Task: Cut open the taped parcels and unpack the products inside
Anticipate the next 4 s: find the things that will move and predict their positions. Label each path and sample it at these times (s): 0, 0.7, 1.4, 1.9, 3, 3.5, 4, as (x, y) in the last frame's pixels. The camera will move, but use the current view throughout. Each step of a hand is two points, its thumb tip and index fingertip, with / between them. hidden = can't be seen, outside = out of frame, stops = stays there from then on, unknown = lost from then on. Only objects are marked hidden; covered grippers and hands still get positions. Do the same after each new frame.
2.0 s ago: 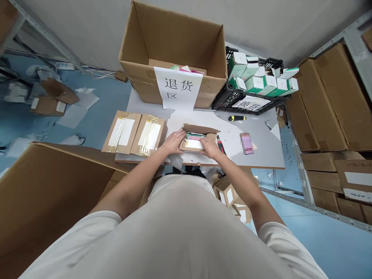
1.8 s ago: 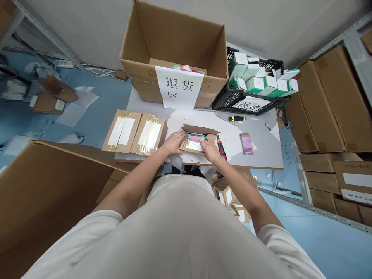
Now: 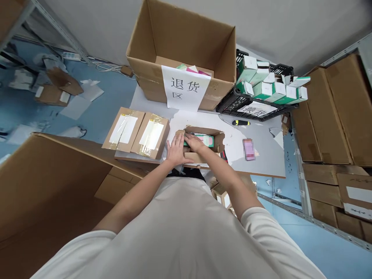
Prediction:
small brown cardboard parcel with opened flaps: (202, 146) (199, 145) (200, 118) stops
green and white product box: (201, 141) (196, 141) (217, 149) (202, 152) (204, 155) (206, 147) (207, 149)
left hand: (193, 159)/(184, 136) (193, 158)/(185, 137) (191, 132)/(192, 124) (202, 170)/(194, 145) (203, 164)/(203, 145) (206, 156)/(199, 137) (198, 145)/(198, 139)
right hand: (188, 147)/(182, 139) (201, 148)/(199, 139) (220, 159)/(227, 151) (197, 158)/(205, 151) (209, 145)/(209, 136) (207, 158)/(208, 151) (209, 153)/(210, 147)

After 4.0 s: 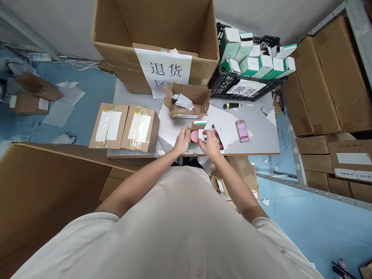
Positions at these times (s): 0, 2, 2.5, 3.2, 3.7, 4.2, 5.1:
green and white product box: (198, 134) (187, 130) (188, 116) stops
pink thermos bottle: (195, 136) (216, 119) (194, 140) (202, 127) (204, 128) (209, 130) (207, 128)
left hand: (189, 132)/(188, 126) (196, 141)/(173, 113) (202, 151)/(200, 135) (184, 138)/(196, 138) (191, 145)/(192, 135) (195, 147)/(199, 137) (187, 145)/(189, 138)
right hand: (201, 139)/(202, 132) (239, 121)/(246, 111) (215, 134)/(214, 120) (227, 108)/(219, 100) (221, 116)/(226, 102) (228, 112)/(227, 104) (222, 120)/(224, 102)

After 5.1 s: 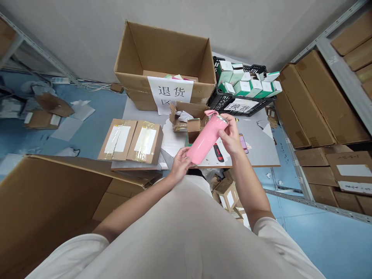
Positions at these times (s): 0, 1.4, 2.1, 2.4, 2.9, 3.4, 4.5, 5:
green and white product box: (193, 134) (191, 139) (190, 143) stops
pink thermos bottle: (207, 139) (211, 127) (194, 137) (191, 142) (192, 145) (192, 145) hidden hidden
left hand: (190, 155)/(191, 149) (194, 154)/(181, 131) (196, 152)/(189, 136) (195, 152)/(189, 136) (196, 153)/(190, 137) (195, 153)/(192, 137) (193, 151)/(190, 142) (192, 151)/(188, 138)
right hand: (220, 132)/(221, 118) (226, 126)/(233, 119) (197, 140)/(197, 132) (196, 146)/(192, 142) (196, 149)/(194, 148) (196, 148)/(195, 147) (199, 140)/(198, 135) (196, 147)/(191, 139)

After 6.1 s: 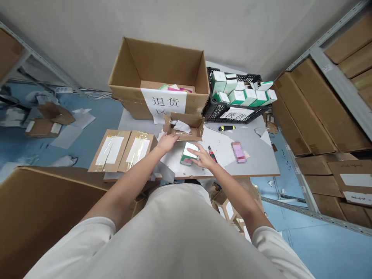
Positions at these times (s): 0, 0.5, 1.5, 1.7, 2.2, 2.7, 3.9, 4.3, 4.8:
small brown cardboard parcel with opened flaps: (184, 127) (184, 128) (187, 125) (187, 125) (187, 125) (185, 140) (237, 171) (266, 219) hidden
green and white product box: (189, 154) (228, 123) (243, 75) stops
left hand: (174, 141)/(180, 137) (172, 142)/(179, 138) (173, 146)/(179, 142) (173, 146)/(179, 142) (174, 144)/(168, 132) (175, 153)/(169, 140) (208, 180)/(209, 168) (236, 210)/(243, 201) (202, 168)/(202, 161)
right hand: (191, 159)/(188, 149) (240, 128)/(245, 107) (240, 72)/(248, 64) (235, 76)/(244, 69) (228, 114)/(232, 105) (199, 152)/(202, 140) (235, 208)/(240, 199) (243, 241)/(260, 250) (225, 183)/(224, 179)

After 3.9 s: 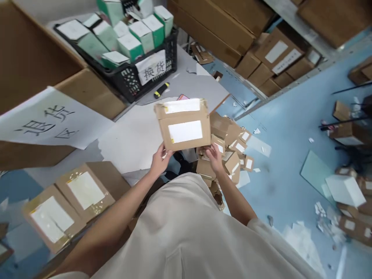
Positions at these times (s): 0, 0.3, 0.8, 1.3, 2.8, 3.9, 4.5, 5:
small brown cardboard parcel with opened flaps: (184, 124) (230, 138) hidden hidden hidden hidden hidden hidden
taped brown parcel with white labels: (93, 192) (93, 192) (93, 192) (94, 190) (142, 140) (142, 138) (143, 140) (144, 141)
left hand: (171, 151)/(167, 141) (211, 150)/(212, 139) (159, 147)/(156, 141) unknown
right hand: (206, 151)/(208, 140) (228, 163)/(241, 157) (191, 139)/(189, 136) (86, 179)/(76, 163) (160, 146)/(160, 128) (158, 136)/(155, 129) (154, 128)/(155, 131) (163, 132)/(162, 131)

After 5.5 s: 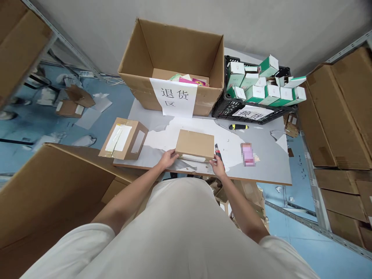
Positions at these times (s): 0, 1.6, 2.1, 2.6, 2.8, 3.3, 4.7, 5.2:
red and black utility knife: (218, 153) (218, 153) (218, 153) (218, 153) (218, 153) (218, 153) (204, 144) (184, 150)
left hand: (180, 155)/(180, 151) (179, 150)/(178, 149) (180, 149)/(179, 147) (179, 162)/(179, 154) (179, 159)/(177, 154) (182, 155)/(177, 148) (186, 160)/(191, 156) (186, 160)/(190, 156)
right hand: (210, 160)/(210, 154) (212, 155)/(210, 154) (213, 151)/(209, 151) (206, 166)/(208, 158) (208, 164)/(208, 158) (213, 152)/(211, 153) (211, 153)/(208, 141) (198, 154)/(187, 146)

